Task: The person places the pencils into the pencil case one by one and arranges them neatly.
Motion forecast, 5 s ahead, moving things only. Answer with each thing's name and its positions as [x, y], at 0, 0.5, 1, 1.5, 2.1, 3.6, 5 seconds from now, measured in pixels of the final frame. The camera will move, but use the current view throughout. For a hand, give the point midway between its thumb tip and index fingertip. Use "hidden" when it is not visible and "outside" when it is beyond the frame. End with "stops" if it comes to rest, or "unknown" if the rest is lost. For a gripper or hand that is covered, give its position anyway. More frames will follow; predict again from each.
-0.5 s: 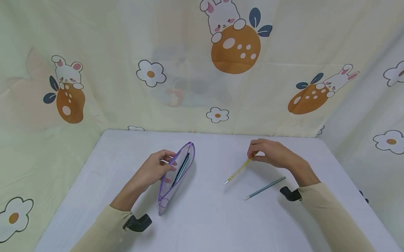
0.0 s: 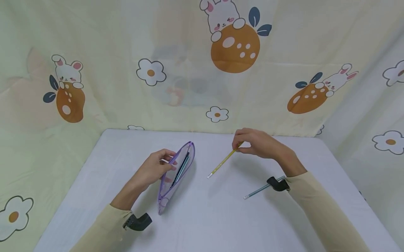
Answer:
yellow pencil: [223, 162] [205, 160] [190, 162] [182, 170] stops
right hand: [242, 151] [225, 146] [210, 145] [201, 151] [197, 157] [251, 171] [281, 180]

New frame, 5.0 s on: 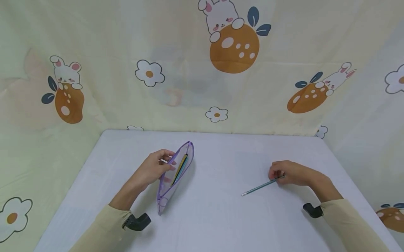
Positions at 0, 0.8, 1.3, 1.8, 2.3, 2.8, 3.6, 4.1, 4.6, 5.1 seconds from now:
purple mesh pencil case: [175, 177] [174, 177] [176, 177] [176, 177] [175, 177] [176, 177] [176, 178] [177, 178] [180, 179] [186, 182]
teal pencil: [263, 185] [261, 180] [249, 168] [230, 162] [212, 157] [198, 158] [180, 170] [179, 174] hidden hidden
left hand: [182, 160] [182, 160] [183, 160] [183, 160] [183, 160] [183, 160] [185, 160] [184, 160] [187, 162] [195, 167]
right hand: [279, 179] [276, 173] [263, 163] [246, 155] [229, 149] [216, 148] [199, 153] [195, 156] [203, 152] [213, 154]

